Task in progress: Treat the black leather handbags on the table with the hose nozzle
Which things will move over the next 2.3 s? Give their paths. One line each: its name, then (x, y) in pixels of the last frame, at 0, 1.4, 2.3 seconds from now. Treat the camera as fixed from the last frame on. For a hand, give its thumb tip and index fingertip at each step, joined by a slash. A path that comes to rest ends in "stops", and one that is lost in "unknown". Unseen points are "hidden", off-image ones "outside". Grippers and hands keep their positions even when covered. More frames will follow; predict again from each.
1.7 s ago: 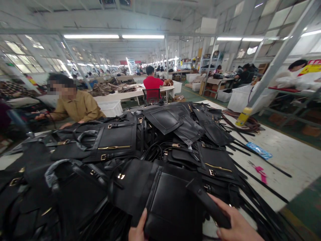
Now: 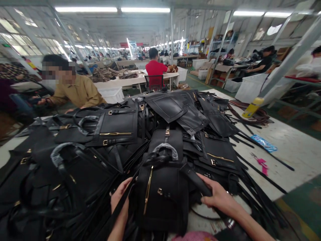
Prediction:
black hose nozzle: (197, 182) (177, 233) (167, 230)
black leather handbag: (161, 184) (157, 194) (160, 187)
left hand: (132, 184)/(132, 179) (136, 224)/(136, 217) (143, 221)/(143, 211)
right hand: (205, 200)/(196, 174) outside/(173, 217) outside/(161, 221)

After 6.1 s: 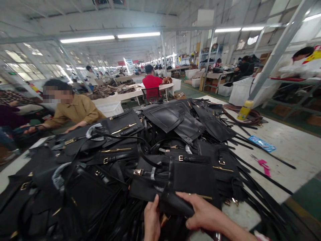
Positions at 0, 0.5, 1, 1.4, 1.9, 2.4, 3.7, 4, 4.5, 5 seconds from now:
black hose nozzle: (176, 202) (182, 189) (186, 183) (188, 191) (189, 189) (175, 189) (224, 163) (211, 183) (211, 182) (208, 175)
black leather handbag: (180, 181) (180, 180) (178, 182) (179, 180) (180, 177) (180, 179) (167, 196) (169, 198) (168, 200) (174, 202)
left hand: (159, 195)/(160, 195) (161, 194)/(161, 194) (158, 200)/(159, 212) (162, 180)/(165, 184) (164, 179)/(167, 181) (154, 181)/(157, 175) (150, 201)/(149, 191) (181, 187)/(179, 172) (182, 183)/(182, 171) (177, 178)/(174, 174)
right hand: (191, 228)/(175, 195) (191, 205)/(180, 180) (192, 199)/(183, 173) (195, 209)/(186, 183) (201, 211)/(189, 183) (185, 206)/(174, 182) (225, 172)/(223, 159) (218, 195)/(210, 176) (216, 192)/(207, 175) (213, 186)/(207, 168)

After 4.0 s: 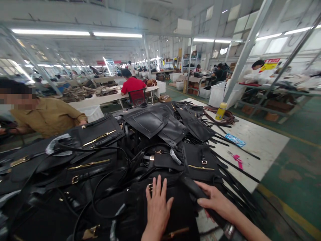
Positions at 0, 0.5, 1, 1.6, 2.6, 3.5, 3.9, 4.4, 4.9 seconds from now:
black hose nozzle: (195, 189) (194, 188) (191, 182) (197, 208) (179, 197) (195, 166) (210, 195) (188, 185) (186, 191)
black leather handbag: (153, 214) (152, 216) (159, 217) (148, 214) (143, 221) (136, 168) (144, 195) stops
left hand: (166, 198)/(164, 182) (168, 194)/(167, 179) (161, 189)/(158, 185) (135, 182)/(131, 184) (128, 212)/(130, 194) (129, 196)/(142, 174) (159, 215)/(173, 196) (162, 214)/(173, 198) (160, 217)/(173, 201)
right hand: (201, 203)/(193, 183) (199, 199)/(191, 181) (196, 193)/(191, 174) (205, 225)/(193, 200) (184, 212)/(176, 189) (200, 180)/(196, 162) (217, 211)/(210, 188) (192, 196)/(188, 179) (188, 201)/(183, 183)

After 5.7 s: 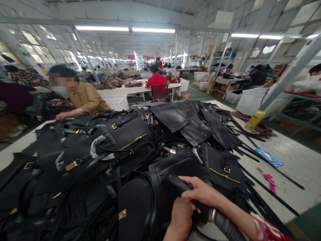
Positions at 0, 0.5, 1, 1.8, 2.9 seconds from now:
black hose nozzle: (182, 187) (167, 183) (162, 168) outside (181, 230)
black leather handbag: (166, 194) (163, 197) (159, 201) (170, 193) (167, 195)
right hand: (185, 194)/(178, 180) (168, 186)/(162, 182) (161, 174)/(160, 161) outside outside/(173, 216)

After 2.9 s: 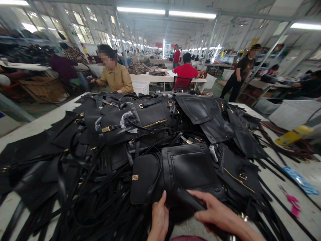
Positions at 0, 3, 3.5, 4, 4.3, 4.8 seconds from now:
black hose nozzle: (191, 202) hidden hidden (297, 229) (279, 214) (206, 199)
black leather handbag: (235, 171) (235, 171) (235, 171) (234, 160) (201, 160) (192, 177)
left hand: (166, 191)/(169, 194) (217, 155)/(215, 161) (219, 159)/(220, 162) (228, 151)/(225, 157) (195, 154)/(187, 161) (165, 171)/(168, 171)

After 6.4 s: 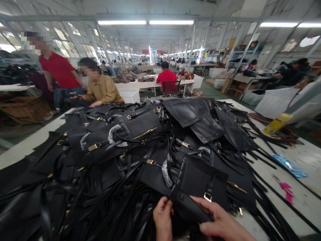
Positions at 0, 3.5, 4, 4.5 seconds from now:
black hose nozzle: (191, 208) (204, 170) (192, 162) (231, 214)
black leather handbag: (193, 186) hidden hidden (160, 183)
right hand: (202, 230)/(188, 198) (206, 178)/(203, 165) (194, 169)/(192, 157) outside/(226, 201)

